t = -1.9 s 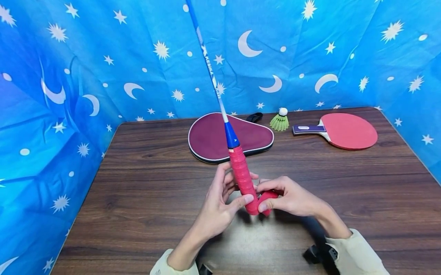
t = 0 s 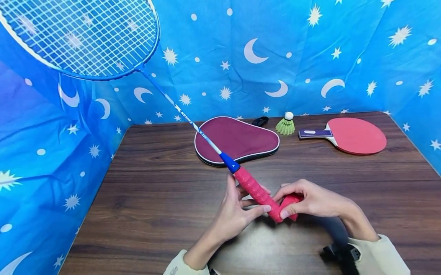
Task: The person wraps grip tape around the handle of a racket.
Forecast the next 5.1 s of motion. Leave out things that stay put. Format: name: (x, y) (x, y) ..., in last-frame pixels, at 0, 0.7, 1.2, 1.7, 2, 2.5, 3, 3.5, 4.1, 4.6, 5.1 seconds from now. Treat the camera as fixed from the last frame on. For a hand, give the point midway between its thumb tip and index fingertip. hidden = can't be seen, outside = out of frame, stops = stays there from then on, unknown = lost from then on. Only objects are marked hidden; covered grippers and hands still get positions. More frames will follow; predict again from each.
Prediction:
blue badminton racket: (175, 106) (167, 120) (166, 121) (170, 120) (173, 119) (174, 118) (179, 123) (173, 127) (164, 132) (162, 135) (162, 135)
left hand: (261, 186) (262, 191) (262, 193) (262, 193) (263, 196) (264, 193) (265, 190) (265, 194) stops
right hand: (280, 208) (285, 207) (286, 204) (283, 210) (281, 212) (282, 213) (284, 214) (283, 212) (285, 209) (286, 207) (291, 204)

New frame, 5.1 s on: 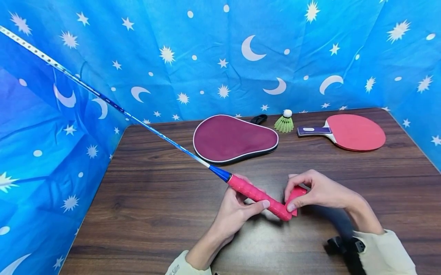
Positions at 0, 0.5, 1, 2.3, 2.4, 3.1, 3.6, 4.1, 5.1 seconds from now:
blue badminton racket: (159, 134) (155, 133) (163, 134) (163, 133) (161, 132) (161, 130) (156, 136) (152, 141) (159, 132)
red grip tape: (296, 197) (298, 198) (297, 194) (292, 196) (291, 197) (289, 204) (288, 203) (289, 200) (287, 196)
left hand: (263, 195) (263, 194) (263, 194) (262, 196) (262, 197) (263, 199) (263, 199) (268, 197) (253, 183)
right hand: (290, 202) (293, 201) (290, 199) (286, 205) (285, 205) (281, 211) (280, 209) (279, 207) (277, 206)

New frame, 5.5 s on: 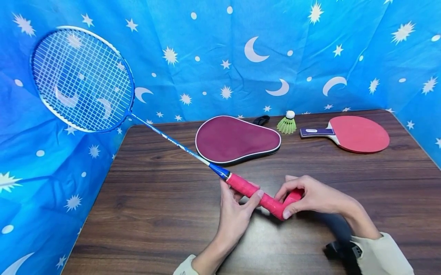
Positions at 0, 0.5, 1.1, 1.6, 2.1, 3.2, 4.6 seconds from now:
blue badminton racket: (163, 134) (165, 131) (172, 128) (174, 128) (188, 108) (171, 119) (168, 127)
right hand: (282, 207) (284, 206) (279, 212) (277, 214) (276, 212) (277, 207) (275, 212)

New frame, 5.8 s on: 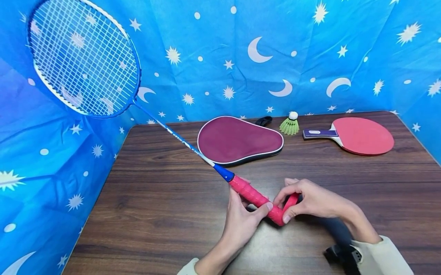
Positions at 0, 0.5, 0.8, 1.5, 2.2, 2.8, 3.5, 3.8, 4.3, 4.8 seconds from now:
blue badminton racket: (167, 128) (171, 129) (173, 127) (176, 122) (178, 124) (174, 125) (170, 130) (174, 129) (171, 126) (165, 128)
red grip tape: (291, 202) (292, 206) (291, 208) (290, 206) (289, 205) (288, 202) (286, 205) (285, 205) (284, 203) (282, 200)
left hand: (264, 192) (267, 196) (269, 200) (259, 185) (255, 186) (255, 186) (258, 190) (258, 185) stops

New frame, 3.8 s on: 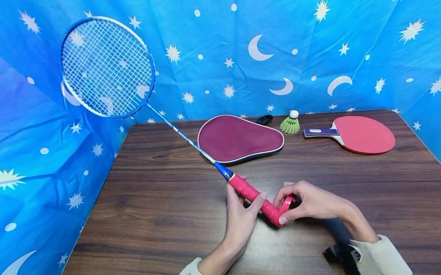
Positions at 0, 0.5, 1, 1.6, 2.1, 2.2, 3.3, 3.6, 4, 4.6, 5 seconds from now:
blue badminton racket: (174, 128) (171, 125) (165, 127) (172, 120) (179, 115) (180, 115) (184, 116) (175, 119) (169, 133) (163, 136) (164, 136)
red grip tape: (285, 205) (284, 202) (283, 199) (280, 206) (276, 215) (276, 216) (277, 218) (275, 213) (282, 207) (286, 205) (288, 203)
left hand: (258, 184) (258, 186) (259, 185) (261, 186) (264, 188) (264, 188) (265, 188) (260, 182) (217, 161) (222, 160) (229, 160)
right hand: (280, 212) (280, 209) (281, 204) (283, 204) (282, 201) (282, 206) (278, 218) (275, 211) (281, 209) (284, 206) (286, 204)

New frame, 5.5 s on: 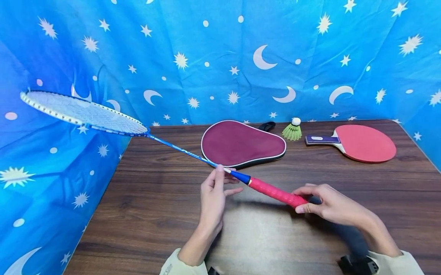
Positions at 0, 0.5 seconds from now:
blue badminton racket: (182, 150) (200, 165)
red grip tape: (299, 203) (320, 203)
right hand: (295, 203) (316, 202)

